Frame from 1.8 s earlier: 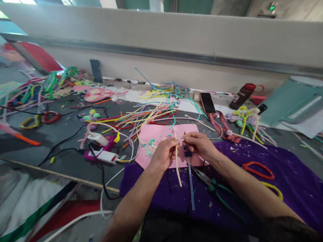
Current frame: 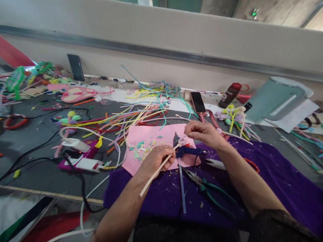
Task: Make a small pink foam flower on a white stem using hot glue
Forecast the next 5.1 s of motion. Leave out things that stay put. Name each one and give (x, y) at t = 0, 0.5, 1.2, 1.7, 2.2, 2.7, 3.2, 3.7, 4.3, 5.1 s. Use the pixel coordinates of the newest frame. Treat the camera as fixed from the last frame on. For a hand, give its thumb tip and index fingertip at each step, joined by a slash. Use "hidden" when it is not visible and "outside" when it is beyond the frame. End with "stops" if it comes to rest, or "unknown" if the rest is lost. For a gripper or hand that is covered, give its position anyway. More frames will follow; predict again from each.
pink flower on white stem: (160, 167) (160, 165) (160, 163) (165, 166) (169, 171) (174, 165) (171, 163) (166, 163) (158, 163) (163, 166)
blue hot glue gun: (181, 150) (181, 150) (181, 150) (181, 150) (181, 150) (181, 150) (181, 150) (180, 149) (196, 141) (192, 151)
left hand: (173, 150)/(174, 159) (170, 146)/(172, 152) (170, 144)/(174, 144) (170, 144)/(172, 148) (173, 149)/(174, 152) (171, 143)/(172, 146) (169, 143)/(169, 149) (167, 142)/(167, 148) (163, 143)/(162, 146) (167, 144)/(164, 149)
right hand: (188, 136)/(188, 136) (187, 130)/(185, 131) (184, 133)/(183, 133) (183, 134)/(183, 134) (185, 134)/(185, 134) (181, 140)/(181, 140) (178, 142)/(173, 140) (189, 155)/(184, 146) (201, 155)/(192, 151) (194, 166)/(193, 166)

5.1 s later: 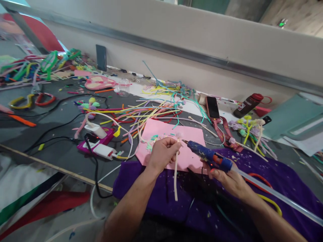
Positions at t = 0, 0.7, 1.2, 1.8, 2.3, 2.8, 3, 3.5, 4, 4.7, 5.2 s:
pink flower on white stem: (176, 165) (178, 166) (178, 167) (178, 166) (177, 167) (177, 167) (176, 167) (172, 172) (175, 174) stops
blue hot glue gun: (209, 155) (208, 153) (207, 155) (209, 152) (209, 152) (208, 155) (216, 153) (194, 155) stops
left hand: (183, 144)/(179, 149) (184, 145)/(182, 150) (184, 144)/(182, 150) (185, 146)/(182, 149) (185, 145)/(181, 151) (185, 145)/(182, 150) (184, 145)/(182, 151) (183, 144)/(181, 150) (186, 147)/(184, 154) stops
right hand: (210, 171)/(207, 171) (209, 167)/(207, 167) (208, 168)/(208, 169) (210, 165)/(206, 163) (210, 165)/(207, 164) (209, 168)/(207, 168) (215, 165)/(211, 165) (202, 162)/(198, 152) (192, 152)/(190, 152) (194, 150)/(194, 151) (198, 150)/(195, 150)

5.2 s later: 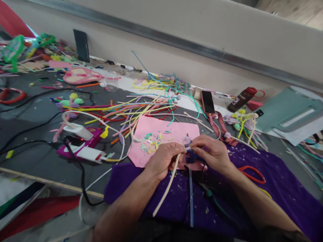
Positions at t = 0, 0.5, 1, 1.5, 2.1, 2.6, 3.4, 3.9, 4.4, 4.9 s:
pink flower on white stem: (173, 176) (171, 181) (172, 184) (172, 183) (172, 180) (178, 171) (181, 171) (181, 172) (187, 166) (190, 167)
left hand: (185, 148)/(183, 155) (188, 159)/(185, 166) (188, 161)/(186, 168) (189, 161)/(188, 168) (189, 158)/(187, 165) (191, 151)/(190, 157) (193, 152)/(188, 159) (192, 153)/(188, 158) (187, 148)/(185, 150) (186, 147)/(184, 150)
right hand: (195, 149)/(192, 149) (199, 148)/(198, 148) (198, 154)/(195, 154) (198, 153)/(196, 155) (200, 149)/(192, 148) (199, 151)/(192, 136) (199, 159)/(194, 141) (198, 159)/(193, 142) (188, 156)/(185, 157) (187, 155)/(185, 159)

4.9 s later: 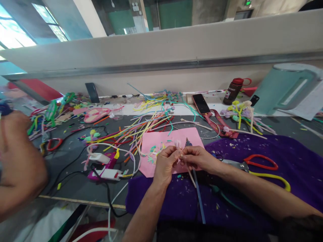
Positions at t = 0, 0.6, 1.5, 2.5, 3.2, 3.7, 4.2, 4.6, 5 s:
pink flower on white stem: (187, 167) (187, 167) (181, 165) (179, 168) (179, 170) (179, 169) (179, 169) (179, 170) (179, 165)
left hand: (180, 151)/(181, 153) (180, 152)/(180, 153) (180, 151)/(182, 154) (183, 153)/(181, 156) (183, 152)/(180, 156) (184, 154)/(180, 157) (185, 155)/(182, 158) (183, 152)/(179, 155) (179, 150)/(181, 154)
right hand: (181, 157)/(182, 161) (181, 158)/(183, 163) (186, 148)/(185, 150) (187, 154)/(178, 151) (187, 152)/(182, 153) (186, 151)/(186, 154) (186, 149)/(188, 155) (188, 149)/(187, 153) (186, 152)/(187, 158)

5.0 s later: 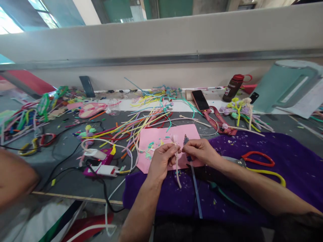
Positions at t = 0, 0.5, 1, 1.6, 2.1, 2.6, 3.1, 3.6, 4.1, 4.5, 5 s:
pink flower on white stem: (177, 161) (182, 159) (181, 164) (181, 163) (183, 162) (183, 166) (182, 165) (185, 166) (191, 155) (224, 173) (239, 216)
left hand: (177, 147)/(179, 150) (181, 149)/(180, 144) (180, 147)/(177, 152) (179, 146)/(178, 154) (179, 146)/(183, 146) (179, 147)/(182, 148) (178, 147)/(177, 154) (181, 149)/(182, 150) (173, 142)/(174, 154) (193, 158)/(193, 154) (225, 191)/(223, 182)
right hand: (184, 148)/(185, 154) (181, 152)/(182, 158) (180, 155)/(184, 162) (180, 155)/(184, 163) (180, 153)/(185, 161) (180, 156)/(179, 163) (179, 157)/(179, 164) (181, 156)/(181, 164) (189, 147)/(185, 150) (220, 160)/(214, 164) (232, 202)/(224, 210)

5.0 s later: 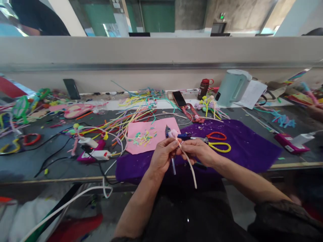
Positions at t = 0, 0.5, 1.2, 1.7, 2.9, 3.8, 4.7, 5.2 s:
pink flower on white stem: (186, 155) (191, 164) (179, 188) (175, 185) (185, 194) (198, 198) (201, 198) (195, 190)
scissors with red and yellow handles: (208, 141) (208, 141) (208, 141) (208, 141) (208, 140) (251, 162) (214, 174) (209, 176)
left hand: (179, 143)/(180, 142) (184, 152)/(183, 154) (175, 181)/(175, 181) (166, 176)/(166, 172) (177, 179)/(178, 179) (193, 176)/(192, 179) (195, 175)/(196, 175) (190, 170)/(192, 171)
right hand: (182, 148)/(179, 155) (186, 157)/(186, 161) (186, 199)/(185, 197) (199, 201)/(196, 202) (222, 145)/(217, 138) (244, 169)/(243, 161) (214, 194)/(216, 175) (208, 190)/(208, 176)

